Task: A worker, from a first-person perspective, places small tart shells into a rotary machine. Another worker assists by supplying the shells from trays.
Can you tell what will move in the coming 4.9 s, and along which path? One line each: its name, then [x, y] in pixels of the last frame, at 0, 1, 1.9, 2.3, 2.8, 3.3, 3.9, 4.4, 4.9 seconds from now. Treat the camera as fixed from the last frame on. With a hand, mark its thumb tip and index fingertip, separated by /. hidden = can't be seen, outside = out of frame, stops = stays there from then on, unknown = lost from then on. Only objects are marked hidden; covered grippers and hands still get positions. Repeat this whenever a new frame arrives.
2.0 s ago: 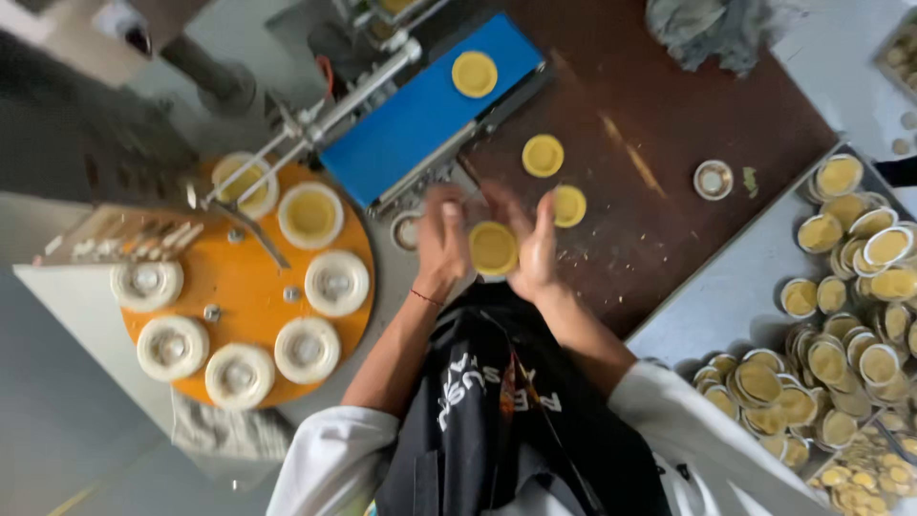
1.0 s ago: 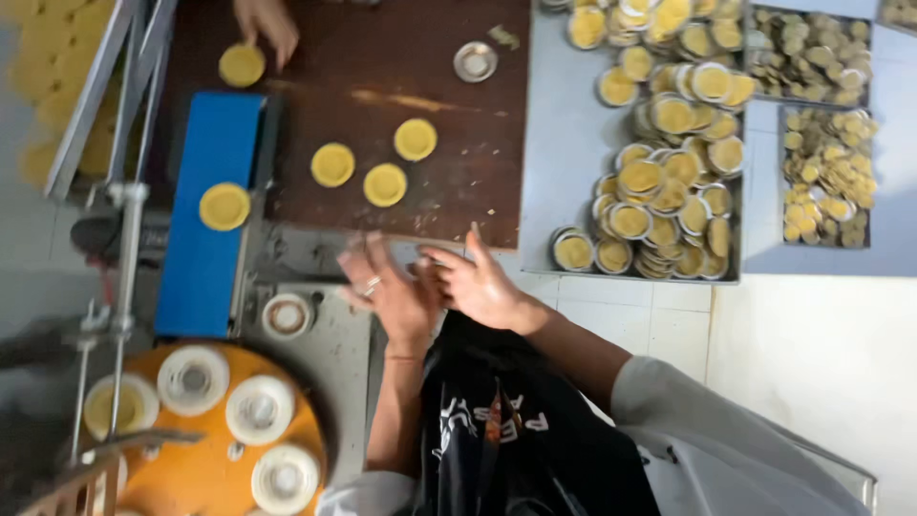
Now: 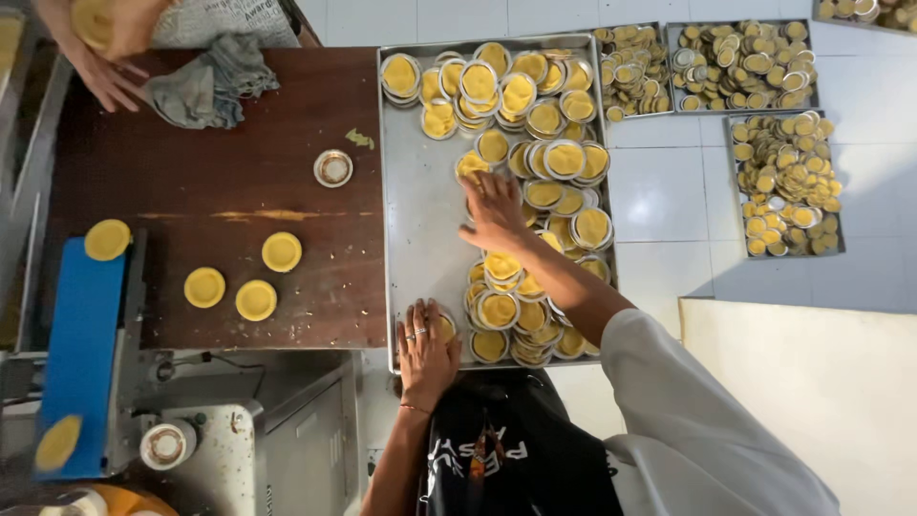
stack of dough-filled tart tins: [441, 328] [394, 354] outside outside outside outside hidden hidden hidden
stack of dough-filled tart tins: hidden [441, 240] [306, 386] outside outside outside outside outside outside
left hand: [461, 339]/[432, 303] [370, 355]/[387, 332] outside outside outside outside outside outside outside
right hand: [462, 230]/[460, 176] [447, 272]/[424, 217] [306, 372]/[277, 359] outside outside/[175, 495] outside outside outside outside

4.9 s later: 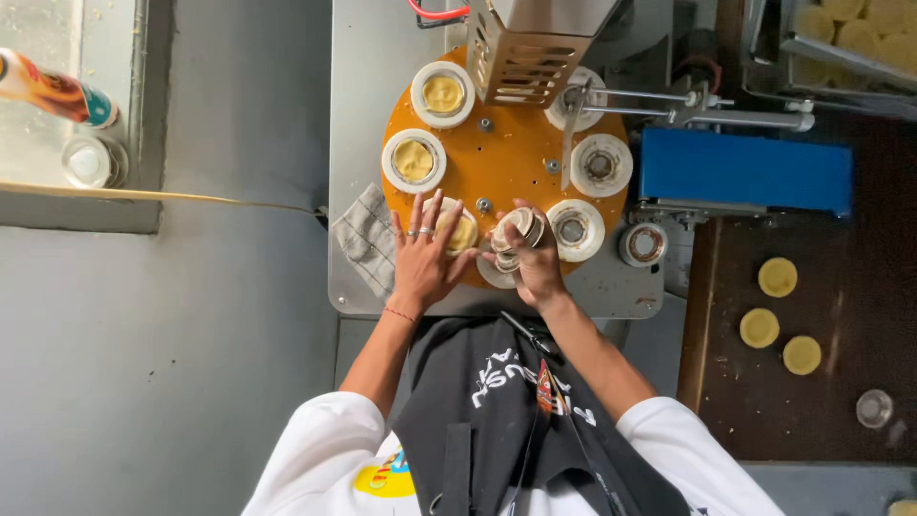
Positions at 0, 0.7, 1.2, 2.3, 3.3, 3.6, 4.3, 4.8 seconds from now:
stack of dough-filled tart tins: [516, 236] [520, 258] [517, 261] [586, 240] hidden hidden hidden hidden
yellow tart shell: hidden hidden hidden hidden [732, 177] [612, 245] [616, 253] [550, 241]
left hand: [479, 251]/[463, 204] [535, 294]/[518, 229] [475, 272]/[459, 229] [545, 279]/[550, 238] [657, 216]/[645, 174] [725, 250]/[712, 193] [711, 248]/[713, 229] [594, 229]/[603, 231]
right hand: [507, 223]/[518, 202] [536, 245]/[513, 230] [490, 274]/[504, 235] [551, 253]/[586, 220] [761, 183]/[839, 167] [689, 283]/[750, 204] [802, 254]/[750, 200] [645, 256]/[639, 226]

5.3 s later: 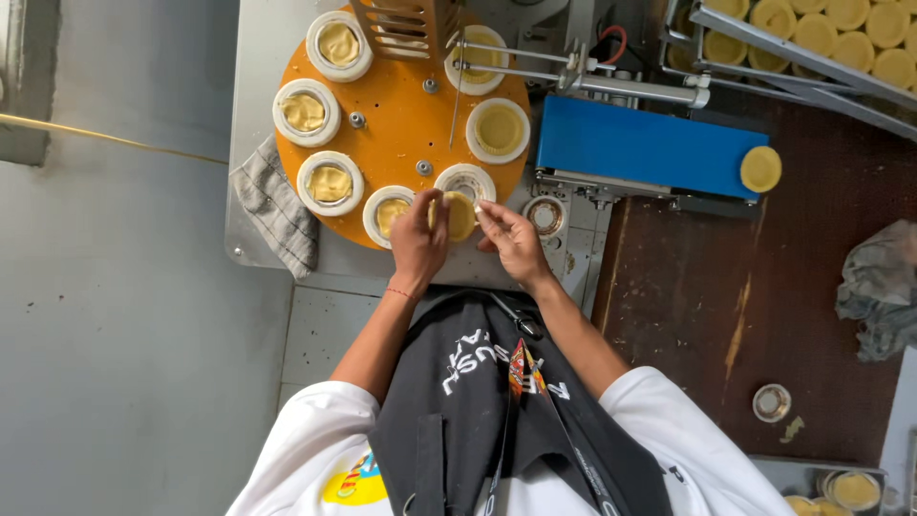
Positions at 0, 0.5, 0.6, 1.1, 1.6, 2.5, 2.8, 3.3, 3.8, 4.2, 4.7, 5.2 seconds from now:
yellow tart shell: [454, 216] [469, 195] [456, 193] [444, 192] [379, 188] [335, 183] stops
stack of dough-filled tart tins: hidden hidden hidden [870, 494] [870, 494] [861, 467] [795, 477] [693, 476] [540, 329] [518, 256] [428, 230] [451, 191]
left hand: [446, 200]/[444, 198] [499, 200]/[478, 155] [493, 195]/[463, 149] [504, 224]/[475, 177] [456, 252]/[445, 218] [446, 271]/[404, 240] [428, 299]/[403, 279] [526, 307]/[527, 283] [536, 383]/[541, 319] [409, 261]/[395, 220] [342, 215]/[304, 172] [415, 232]/[398, 187]
right hand: [482, 218]/[480, 202] [548, 259]/[560, 244] [559, 275]/[573, 263] [561, 350]/[577, 345] [680, 437]/[697, 430] [850, 476]/[915, 482] [802, 482]/[848, 494] [676, 481]/[718, 473] [551, 333]/[556, 300] [526, 257]/[521, 223] [386, 241]/[417, 202] [421, 189]/[448, 160]

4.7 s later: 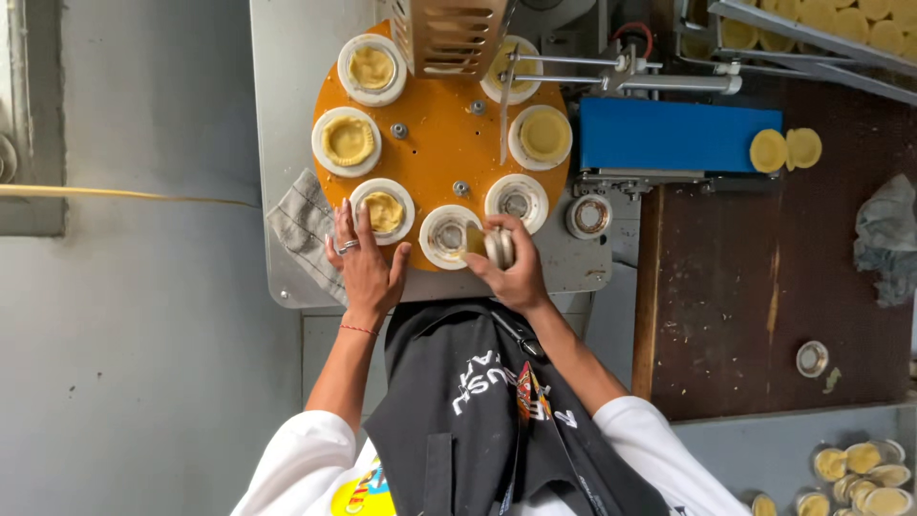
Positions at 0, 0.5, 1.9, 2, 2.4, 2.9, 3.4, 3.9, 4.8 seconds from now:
stack of dough-filled tart tins: [491, 245] [510, 204] hidden hidden hidden hidden hidden hidden hidden
dough-filled tart tin: hidden hidden [648, 184] [626, 143] [580, 131] [546, 208] [546, 208] [546, 208] hidden
yellow tart shell: hidden hidden [858, 127] [858, 127] [842, 138] [812, 206] [668, 224] [659, 220] [747, 259]
left hand: [410, 243]/[363, 204] [484, 249]/[462, 207] [645, 193]/[653, 184] [622, 160]/[635, 148] [636, 159]/[588, 117] [665, 224]/[656, 177] [628, 249]/[603, 178] [590, 194]/[597, 172] [711, 254]/[696, 226]
right hand: [463, 264]/[486, 220] [491, 206]/[515, 174] [688, 174]/[763, 141] [694, 174]/[765, 136] [686, 166]/[768, 136] [696, 236]/[706, 159] [675, 206]/[626, 173] [730, 206]/[658, 167] [723, 267]/[697, 259]

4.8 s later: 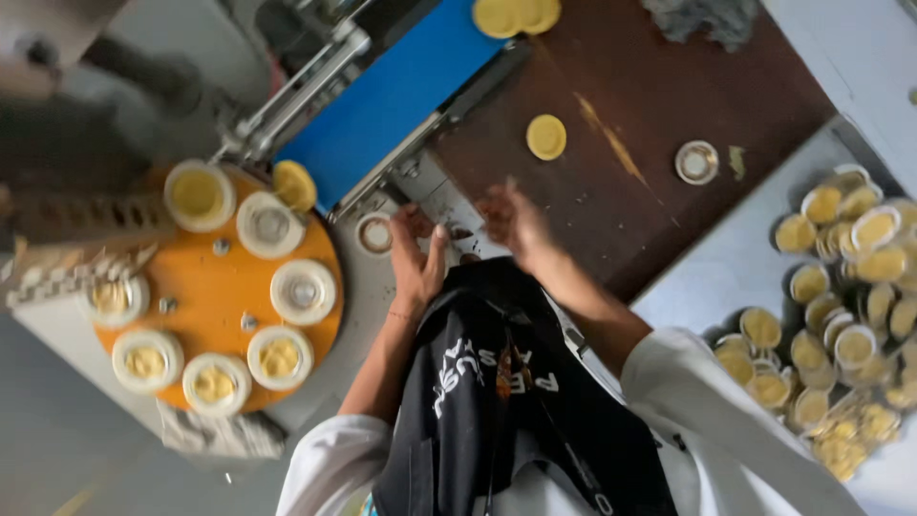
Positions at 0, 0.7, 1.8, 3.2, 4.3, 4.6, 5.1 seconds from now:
stack of dough-filled tart tins: hidden hidden [673, 297] [273, 393] [272, 380] [274, 321] [233, 266]
left hand: [435, 227]/[414, 206] [508, 282]/[492, 223] [538, 322]/[500, 280] [257, 415]/[208, 405] [233, 401]/[193, 394] [268, 377]/[219, 362] [294, 370]/[250, 354]
right hand: [511, 181]/[491, 188] [729, 286]/[786, 277] [657, 319]/[684, 276] [273, 419]/[251, 369] [268, 411]/[244, 374] [259, 336]/[251, 315] [229, 274]/[204, 247]

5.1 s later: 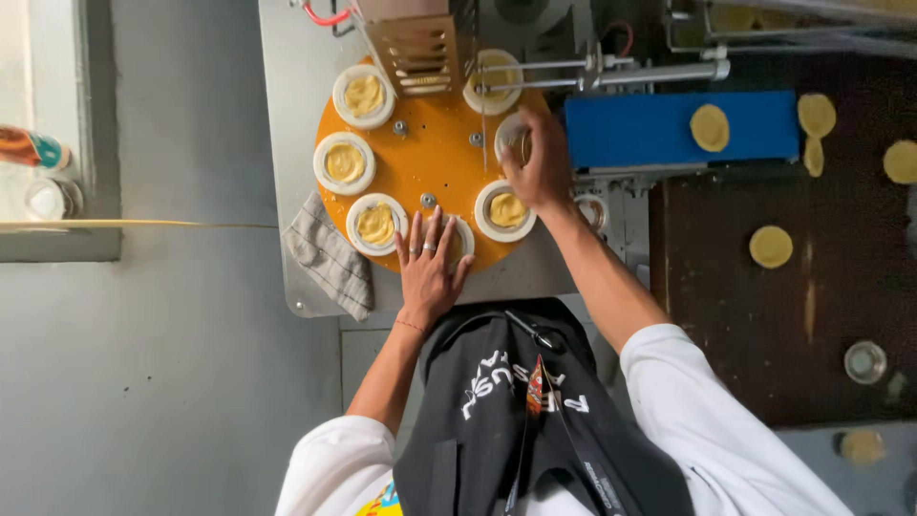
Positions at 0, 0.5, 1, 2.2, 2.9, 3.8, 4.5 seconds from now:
stack of dough-filled tart tins: [519, 143] [545, 232] [585, 258] hidden hidden hidden hidden
yellow tart shell: hidden [540, 135] [540, 135] [589, 216] [553, 170] [515, 213] [540, 206]
yellow tart shell: hidden hidden hidden [566, 141] [715, 133] [637, 193] [617, 229]
left hand: [473, 257]/[454, 218] [554, 258]/[546, 213] [585, 256]/[577, 237] [579, 207]/[578, 181] [583, 178]/[512, 162] [555, 230]/[515, 198] [610, 229]/[602, 192]
right hand: [505, 147]/[520, 113] [561, 218]/[552, 173] [630, 172]/[685, 115] [602, 207]/[588, 181] [680, 144]/[742, 107] [611, 220]/[668, 157] [668, 241]/[643, 157]

